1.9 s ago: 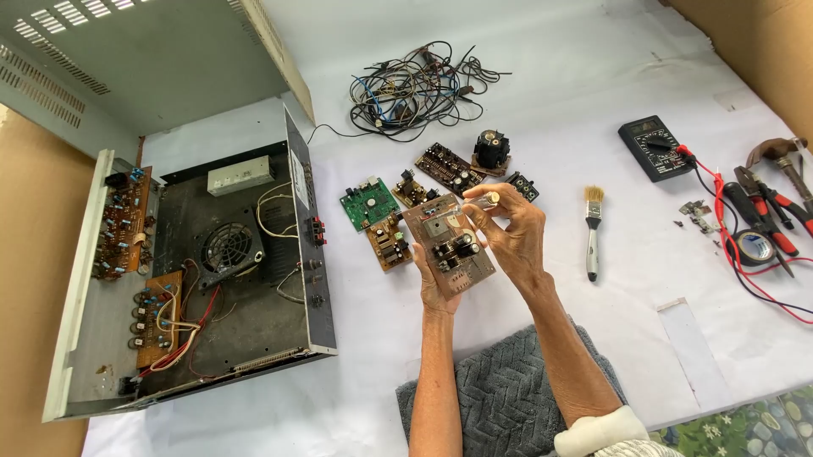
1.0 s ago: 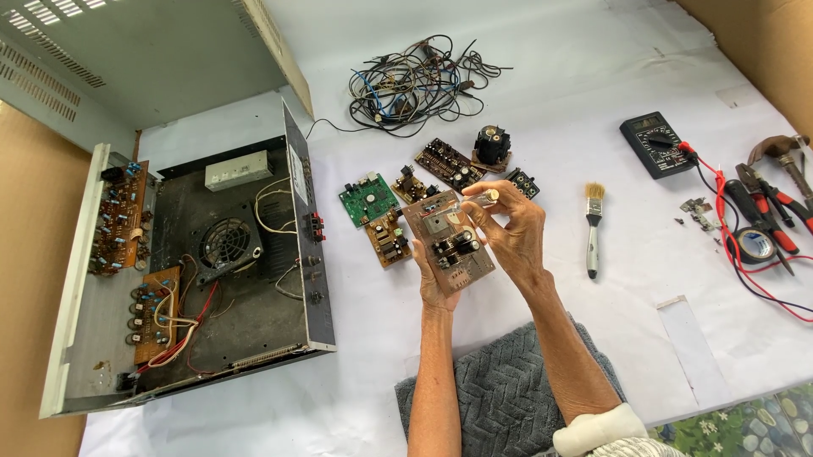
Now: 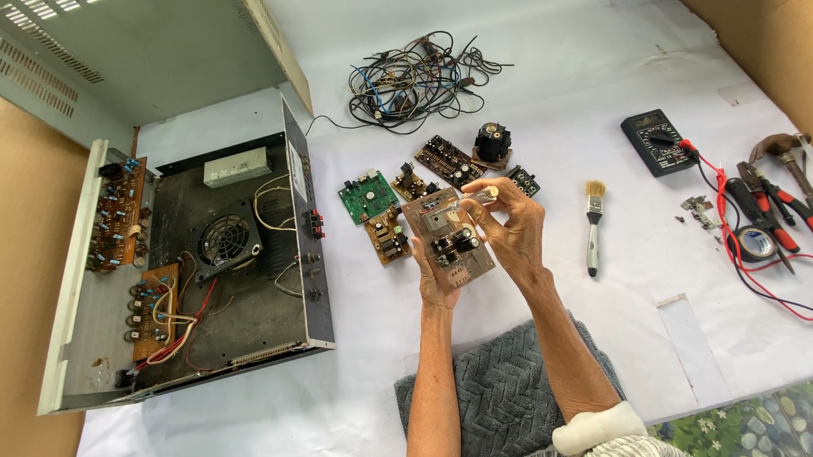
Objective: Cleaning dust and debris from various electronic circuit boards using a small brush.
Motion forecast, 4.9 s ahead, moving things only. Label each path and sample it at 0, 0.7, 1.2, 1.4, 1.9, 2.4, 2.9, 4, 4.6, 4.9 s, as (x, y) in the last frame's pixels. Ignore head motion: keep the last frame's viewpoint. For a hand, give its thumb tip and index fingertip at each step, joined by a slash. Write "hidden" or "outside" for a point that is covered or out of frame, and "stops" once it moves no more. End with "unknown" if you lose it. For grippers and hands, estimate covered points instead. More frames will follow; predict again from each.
clear-handled tester screwdriver: (467, 201) (472, 199) (480, 195) (480, 196) (489, 189) (480, 197) (481, 196) (478, 193) (451, 208) (468, 193)
left hand: (410, 245)/(433, 222) (406, 243)/(439, 215) (401, 241)/(444, 209) (402, 241)/(445, 209) (400, 242)/(438, 210) (404, 247)/(432, 214) (402, 244)/(437, 212) (398, 246)/(431, 211) (392, 253)/(413, 224) (389, 244)/(427, 208)
right hand: (460, 202)/(463, 193) (465, 196)/(468, 188) (474, 192)/(477, 185) (474, 192)/(476, 187) (484, 185)/(489, 177) (475, 193)/(483, 173) (503, 181)/(494, 159) (504, 178)/(506, 182) (461, 208)/(467, 201) (479, 190)/(486, 184)

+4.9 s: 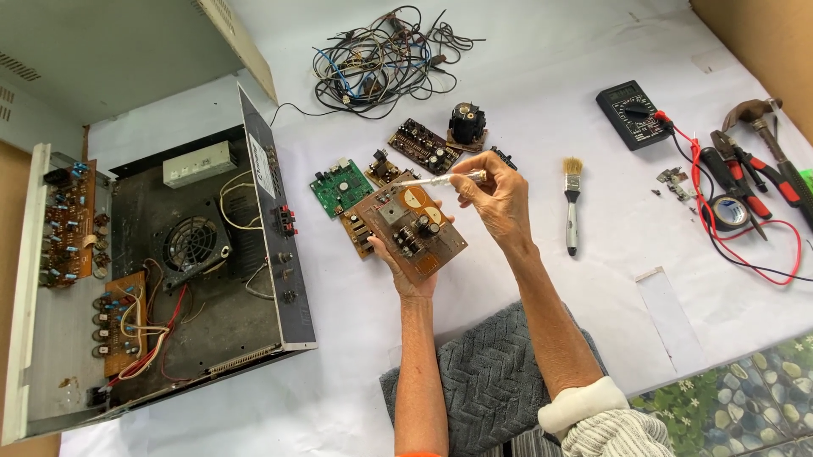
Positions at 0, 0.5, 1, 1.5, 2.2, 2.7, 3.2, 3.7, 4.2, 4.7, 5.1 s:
clear-handled tester screwdriver: (440, 180) (471, 190) (469, 190) (463, 188) (448, 202) (446, 202) (452, 178) (460, 177) (466, 169) (453, 181) (449, 184)
left hand: (361, 237)/(399, 196) (366, 237)/(400, 199) (367, 235)/(400, 197) (372, 235)/(396, 202) (371, 239)/(393, 207) (373, 238)/(396, 208) (375, 236)/(401, 202) (376, 233)/(411, 201) (378, 235)/(414, 203) stops
right hand: (450, 176)/(457, 170) (458, 169)/(468, 171) (462, 165)/(466, 171) (476, 167)/(471, 167) (442, 192)/(441, 185) (435, 199)/(434, 188) (442, 182)/(442, 182) (442, 183)/(455, 192) (453, 177)/(460, 184) (448, 186)/(449, 182) (436, 192)/(438, 186)

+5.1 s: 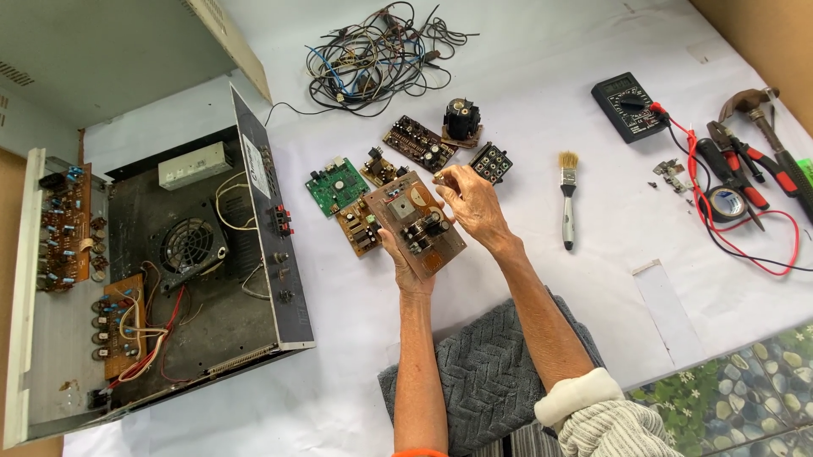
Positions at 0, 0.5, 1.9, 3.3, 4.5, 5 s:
brown circuit board with capacitors and a square chip: (414, 226) (416, 227) (413, 228) (416, 227) (453, 226) (456, 228)
clear-handled tester screwdriver: (445, 180) (459, 173) (455, 212) (471, 167) (572, 146) (555, 149)
left hand: (379, 235)/(399, 203) (377, 232)/(410, 200) (373, 241)/(399, 211) (376, 234)/(406, 199) (430, 232)/(451, 195) (433, 233)/(453, 199)
right hand: (432, 189)/(434, 182) (460, 160)/(459, 147) (414, 211)/(416, 205) (481, 154)/(477, 145) (607, 136)/(613, 141) (570, 137)/(580, 137)

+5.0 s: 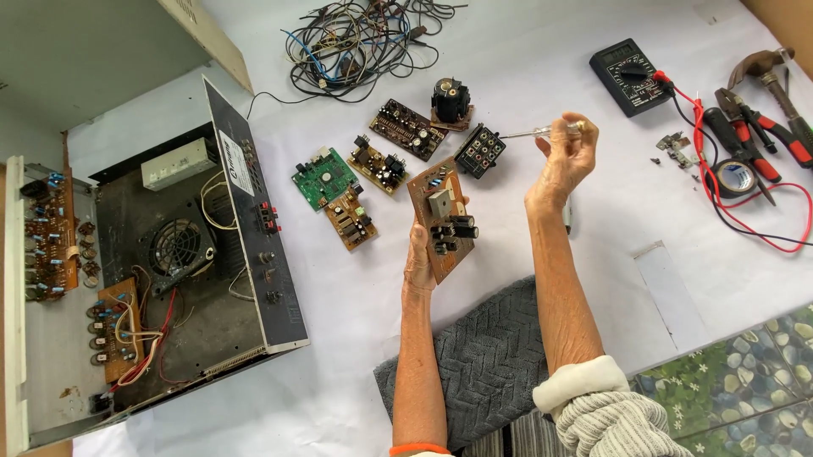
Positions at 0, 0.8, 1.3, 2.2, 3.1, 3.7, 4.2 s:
brown circuit board with capacitors and a square chip: (441, 220) (413, 221) (413, 220) (412, 215) (417, 218) (415, 220) (407, 217)
clear-handled tester screwdriver: (542, 131) (458, 167) (427, 190) (459, 158) (496, 139) (461, 154) (470, 140)
left hand: (416, 227)/(438, 190) (368, 229)/(403, 191) (374, 227)/(413, 195) (385, 224)/(404, 189) (376, 229)/(408, 190) (372, 227)/(406, 192) (369, 226)/(399, 190)
right hand: (557, 117)/(568, 117) (435, 169)/(427, 155) (419, 198)/(412, 184) (439, 151)/(445, 139) (536, 118)/(534, 112) (466, 137)/(470, 126) (477, 133)/(483, 121)

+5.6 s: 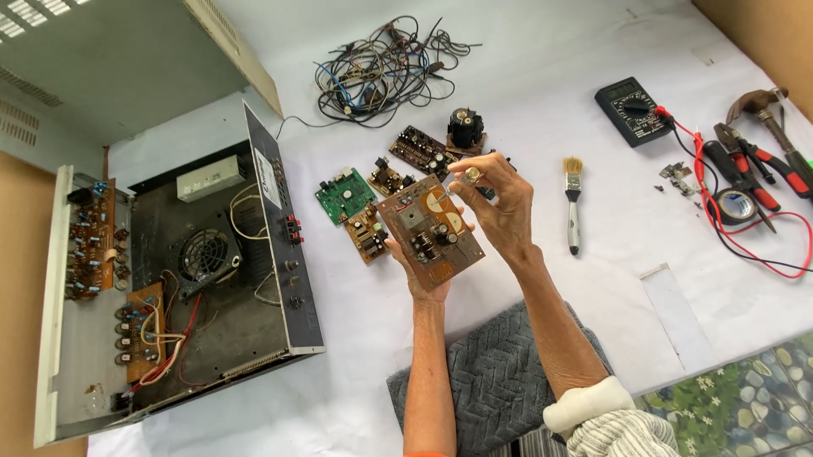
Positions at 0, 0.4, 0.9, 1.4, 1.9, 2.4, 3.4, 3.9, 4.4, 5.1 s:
clear-handled tester screwdriver: (465, 182) (465, 181) (459, 186) (444, 205) (436, 210) (435, 210) (428, 217) (424, 221) (424, 226) (419, 233)
left hand: (379, 241)/(417, 201) (381, 244)/(418, 204) (374, 242)/(418, 200) (382, 244)/(402, 214) (382, 244)/(405, 212) (384, 240)/(408, 211) (391, 242)/(419, 211) (395, 240)/(419, 215) (403, 241)/(426, 219) (401, 238)/(426, 213)
right hand: (451, 181)/(451, 166) (453, 179)/(452, 164) (454, 179)/(453, 163) (434, 210)/(430, 187) (426, 215)/(423, 195) (425, 215)/(422, 196) (419, 224)/(414, 207) (414, 228)/(406, 214) (414, 236)/(406, 220) (411, 242)/(399, 226)

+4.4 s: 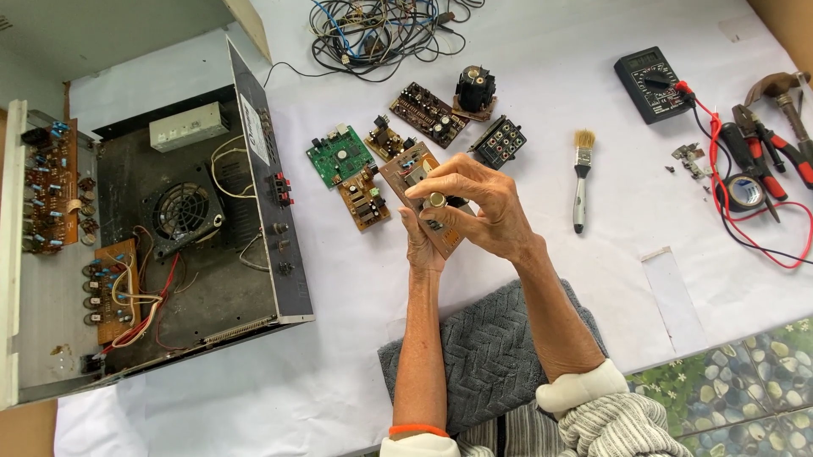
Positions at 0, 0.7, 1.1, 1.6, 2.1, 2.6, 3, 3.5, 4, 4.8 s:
clear-handled tester screwdriver: (434, 201) (428, 208) (423, 212) (433, 198) (429, 201) (432, 192) (425, 195) (446, 186) (441, 183) (423, 196)
left hand: (400, 212)/(426, 189) (400, 209)/(428, 183) (402, 209)/(426, 184) (403, 210)/(423, 186) (401, 211)/(425, 186) (386, 209)/(415, 179) (388, 216)/(408, 188) (380, 214)/(400, 184) (363, 217)/(400, 179) (356, 227)/(391, 188)
right hand: (422, 211)/(415, 193) (418, 217)/(407, 199) (414, 219)/(400, 206) (421, 209)/(414, 188) (418, 215)/(413, 195) (422, 203)/(419, 183) (415, 208)/(410, 191) (435, 191)/(435, 168) (429, 188)/(428, 168) (412, 203)/(408, 190)

